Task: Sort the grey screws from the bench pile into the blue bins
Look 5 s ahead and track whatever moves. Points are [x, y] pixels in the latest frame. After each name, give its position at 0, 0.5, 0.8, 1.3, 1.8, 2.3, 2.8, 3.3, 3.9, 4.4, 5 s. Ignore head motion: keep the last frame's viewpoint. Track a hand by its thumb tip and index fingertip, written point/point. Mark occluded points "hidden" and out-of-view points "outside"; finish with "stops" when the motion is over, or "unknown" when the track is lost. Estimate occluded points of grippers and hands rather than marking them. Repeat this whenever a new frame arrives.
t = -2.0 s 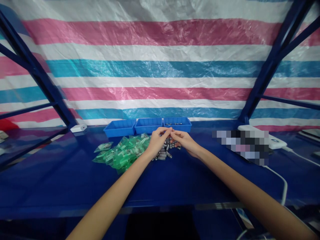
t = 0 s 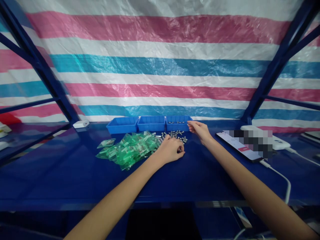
small grey screw: hidden [178, 132] [176, 128] [175, 128] [181, 125] hidden hidden hidden hidden hidden hidden
left hand: [185, 153]/[183, 153] [179, 134]/[180, 130] [176, 130]/[176, 125] [175, 129]/[175, 126] [177, 131]/[177, 125] [183, 146]/[187, 146] [184, 148]/[186, 145] [182, 147]/[183, 147] [173, 128]/[173, 128] [174, 128]/[176, 128] [177, 133]/[174, 133]
right hand: [188, 122]/[187, 122] [179, 128]/[176, 130] [176, 130]/[173, 129] [175, 132]/[172, 127] [181, 125]/[179, 127] [183, 121]/[182, 114] [183, 130]/[181, 125] [181, 131]/[179, 126] [174, 128]/[171, 131] [175, 128]/[173, 133] [176, 128]/[175, 133]

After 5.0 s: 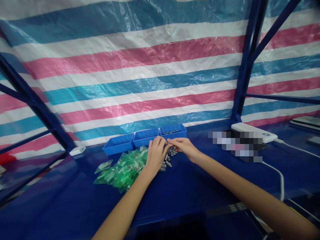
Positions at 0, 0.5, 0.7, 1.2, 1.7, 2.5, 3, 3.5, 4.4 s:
small grey screw: [167, 141] [177, 135] [179, 134] hidden hidden hidden hidden hidden hidden
left hand: [170, 144]/[167, 145] [175, 155]/[172, 151] [175, 155]/[173, 154] [173, 154]/[174, 156] [170, 152]/[171, 151] [171, 152]/[172, 151] [171, 147]/[170, 148] [166, 142]/[168, 149] [164, 140]/[165, 150]
right hand: [168, 140]/[169, 145] [176, 133]/[177, 138] [178, 133]/[178, 136] [174, 138]/[172, 133] [179, 156]/[175, 148] [174, 151]/[172, 148] [173, 145]/[172, 141] [168, 144]/[165, 137] [168, 145]/[166, 144]

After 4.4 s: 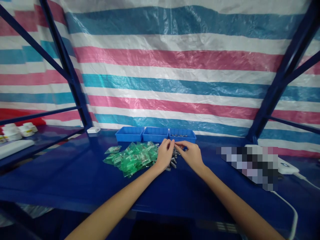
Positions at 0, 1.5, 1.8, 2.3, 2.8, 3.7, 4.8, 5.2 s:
small grey screw: [174, 143] [181, 141] [189, 136] hidden hidden hidden hidden hidden
left hand: [173, 140]/[172, 149] [193, 166]/[189, 173] [194, 169]/[190, 175] [192, 165]/[188, 172] [178, 149]/[177, 157] [180, 149]/[179, 157] [179, 148]/[177, 155] [175, 143]/[176, 146]
right hand: [176, 145]/[174, 144] [181, 143]/[179, 140] [189, 138]/[188, 136] [184, 140]/[182, 134] [184, 156]/[182, 149] [181, 153]/[180, 151] [183, 155]/[180, 153] [179, 145]/[177, 138]

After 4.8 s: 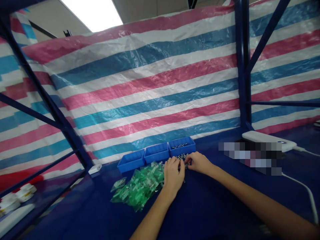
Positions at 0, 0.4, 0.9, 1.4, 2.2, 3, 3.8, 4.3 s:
small grey screw: hidden [179, 157] [178, 156] [176, 156] [178, 158] [183, 150] [190, 147] hidden
left hand: [182, 161]/[183, 168] [177, 157]/[179, 159] [176, 156]/[180, 161] [175, 155]/[180, 162] [176, 155]/[176, 165] [173, 156]/[178, 163] [175, 157]/[179, 164] [175, 158]/[180, 164]
right hand: [189, 166]/[186, 164] [180, 158]/[177, 152] [181, 160]/[174, 152] [179, 158]/[176, 156] [179, 160]/[177, 161] [184, 151]/[183, 150] [192, 148]/[190, 148] [189, 158]/[184, 157]

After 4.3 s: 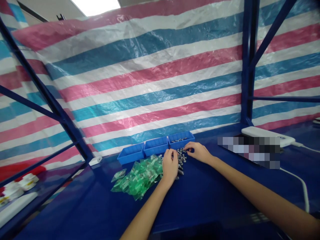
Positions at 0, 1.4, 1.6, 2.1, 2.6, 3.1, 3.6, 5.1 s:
small grey screw: hidden hidden [186, 150] [177, 148] [180, 147] [178, 147] [177, 147] [178, 150]
left hand: [175, 151]/[179, 157] [176, 151]/[179, 157] [175, 151]/[178, 156] [177, 150]/[177, 150] stops
right hand: [188, 151]/[183, 151] [188, 153]/[185, 152] [189, 152]/[185, 150] [181, 147]/[178, 143] [180, 147]/[178, 143] [179, 150]/[176, 146] [179, 149]/[176, 148] [181, 153]/[179, 145]

